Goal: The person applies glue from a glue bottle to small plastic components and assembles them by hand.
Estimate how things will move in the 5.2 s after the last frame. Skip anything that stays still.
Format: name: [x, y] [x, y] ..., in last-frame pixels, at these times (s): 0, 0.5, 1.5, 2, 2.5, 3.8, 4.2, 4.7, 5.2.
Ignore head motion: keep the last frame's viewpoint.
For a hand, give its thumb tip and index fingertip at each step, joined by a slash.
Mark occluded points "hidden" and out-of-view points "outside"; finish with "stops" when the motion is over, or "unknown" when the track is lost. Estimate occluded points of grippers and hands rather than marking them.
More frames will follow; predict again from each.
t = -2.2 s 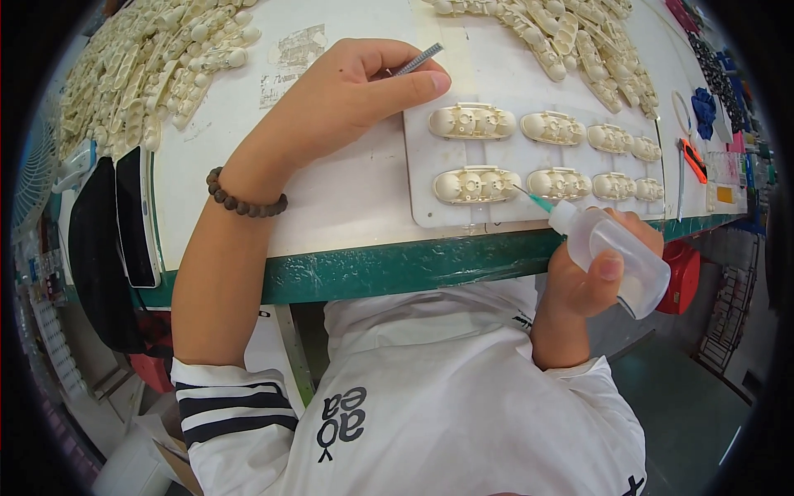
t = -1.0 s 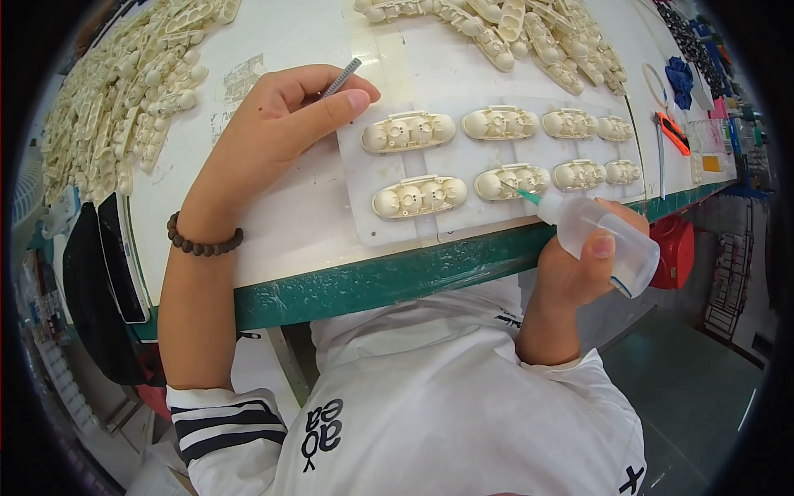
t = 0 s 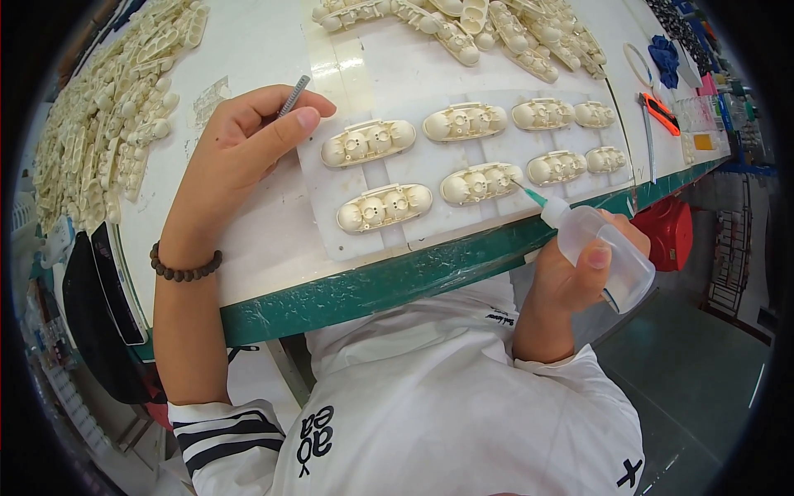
translucent glue bottle with green needle tip: [602, 252] [627, 236] [629, 242] [650, 228] [658, 233] [657, 115] [650, 118] stops
rod-shaped stack of small silver magnets: [293, 97] [287, 101] [281, 103] [276, 106] [277, 107] [310, 62] [348, 71] [340, 57] [286, 46]
left hand: [316, 114]/[330, 118] [309, 118]/[321, 122] [300, 116]/[314, 118] [290, 120]/[307, 119] [291, 119]/[308, 118] [304, 79]/[326, 69] [329, 94]/[346, 73] [326, 81]/[347, 94] [279, 64]/[311, 81]
right hand: [598, 251]/[604, 221] [634, 235]/[631, 209] [629, 233]/[635, 213] [660, 220]/[653, 217] [673, 223]/[658, 223] [633, 116]/[675, 96] [396, 47]/[340, 17] [371, 65]/[336, 44] [406, 140]/[368, 127]

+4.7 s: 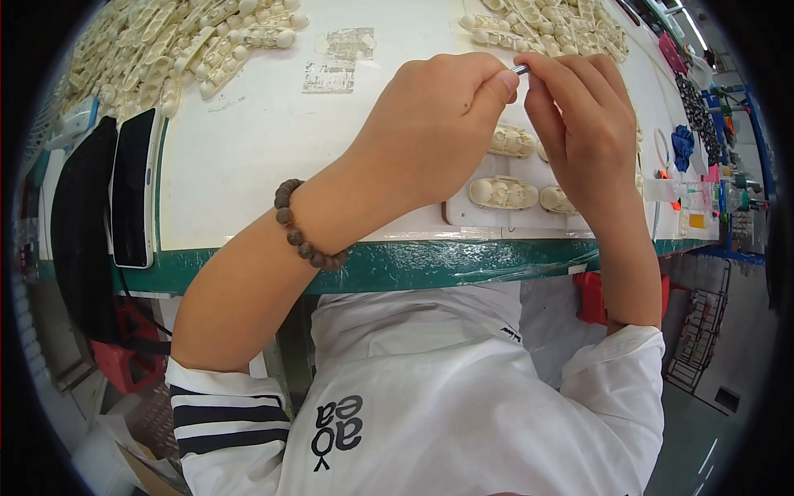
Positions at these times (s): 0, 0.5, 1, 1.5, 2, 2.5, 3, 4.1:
rod-shaped stack of small silver magnets: [519, 71] [479, 38] [496, 83] [481, 107] [509, 83] [541, 98] [483, 121] [615, 116]
left hand: [515, 83]/[500, 98] [478, 48]/[473, 73] [501, 91]/[485, 96] [485, 132]/[466, 127] [499, 95]/[492, 90] [530, 111]/[520, 107] [471, 131]/[488, 119] [610, 116]/[587, 136]
right hand: [529, 87]/[525, 62] [521, 150]/[502, 129] [535, 104]/[522, 80] [566, 152]/[563, 127] [537, 96]/[525, 65] [572, 105]/[565, 83] [548, 161]/[535, 133] [618, 126]/[626, 107]

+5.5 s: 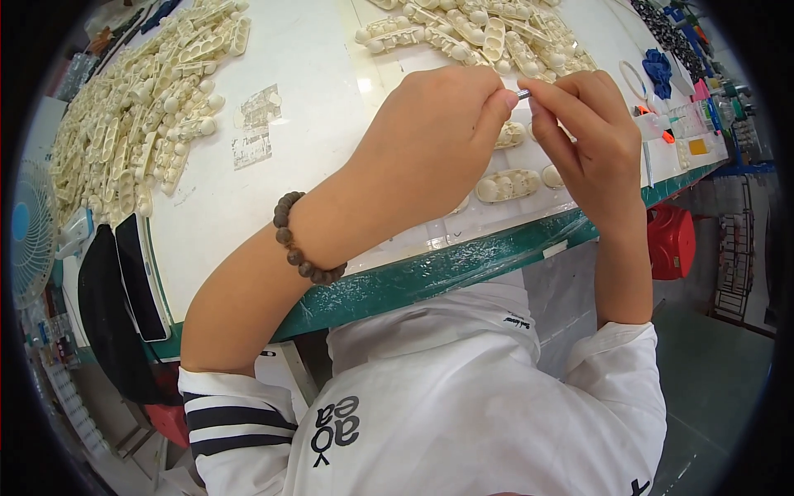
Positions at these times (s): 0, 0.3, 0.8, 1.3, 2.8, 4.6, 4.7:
rod-shaped stack of small silver magnets: [521, 94] [525, 104] [515, 81] [561, 218] [556, 230] [552, 245] [550, 243]
left hand: [509, 98]/[495, 105] [510, 108]/[492, 114] [506, 90]/[488, 97] [556, 219]/[554, 251] [549, 230]/[545, 264] [546, 246]/[539, 275] [546, 244]/[539, 273]
right hand: [534, 110]/[532, 88] [538, 113]/[537, 94] [538, 139]/[528, 120] [562, 222]/[553, 183] [564, 154]/[567, 132] [589, 154]/[583, 125] [585, 171]/[578, 140]

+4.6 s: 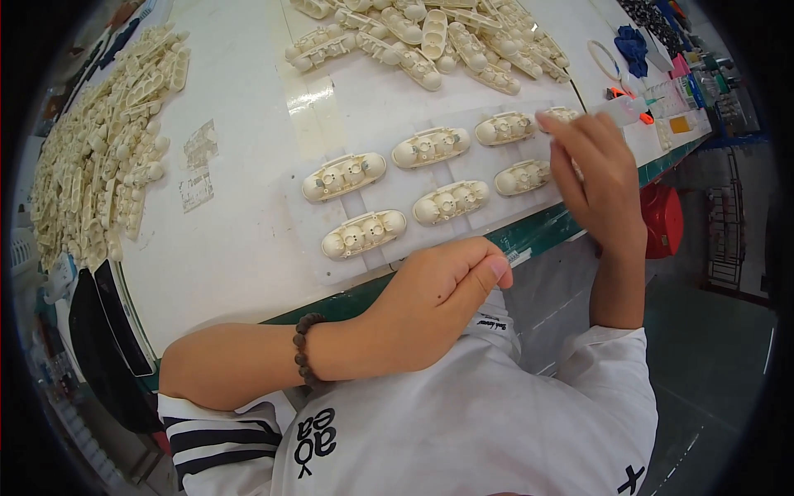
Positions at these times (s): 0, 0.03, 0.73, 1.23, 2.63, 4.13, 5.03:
rod-shaped stack of small silver magnets: [509, 259] [507, 257] [509, 262] [521, 301] [510, 272] [515, 263] [499, 304]
left hand: [500, 263]/[498, 291] [499, 261]/[498, 289] [500, 270]/[505, 272] [498, 308]/[513, 288] [493, 288]/[506, 267] [502, 277]/[503, 273] [463, 319]/[478, 297]
right hand: [552, 150]/[542, 119] [547, 170]/[536, 137] [509, 263]/[512, 239] [581, 170]/[586, 158] [562, 131]/[562, 115] [603, 135]/[603, 120] [495, 283]/[474, 264]

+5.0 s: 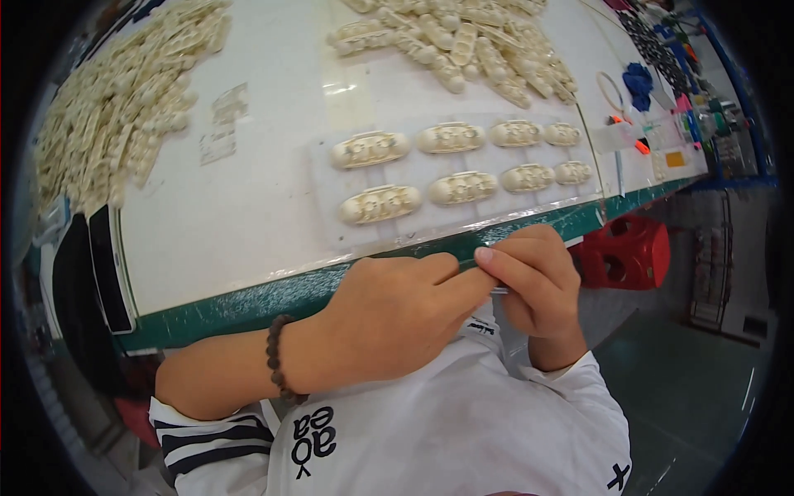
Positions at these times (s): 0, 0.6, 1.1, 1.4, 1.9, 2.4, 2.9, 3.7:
rod-shaped stack of small silver magnets: [498, 290] [386, 256] [373, 259] [398, 265] [428, 250] [426, 254] [436, 251] [458, 256]
left hand: [461, 303]/[477, 282] [377, 274]/[364, 264] [371, 277]/[355, 267] [392, 279]/[376, 269] [425, 270]/[408, 264] [412, 272]/[406, 256] [422, 267]/[414, 253] [453, 273]/[437, 270]
right hand: [493, 273]/[480, 245] [415, 253]/[390, 230] [417, 226]/[377, 190] [430, 264]/[394, 238] [459, 227]/[446, 202] [458, 235]/[435, 197] [461, 251]/[437, 218] [474, 256]/[462, 230]

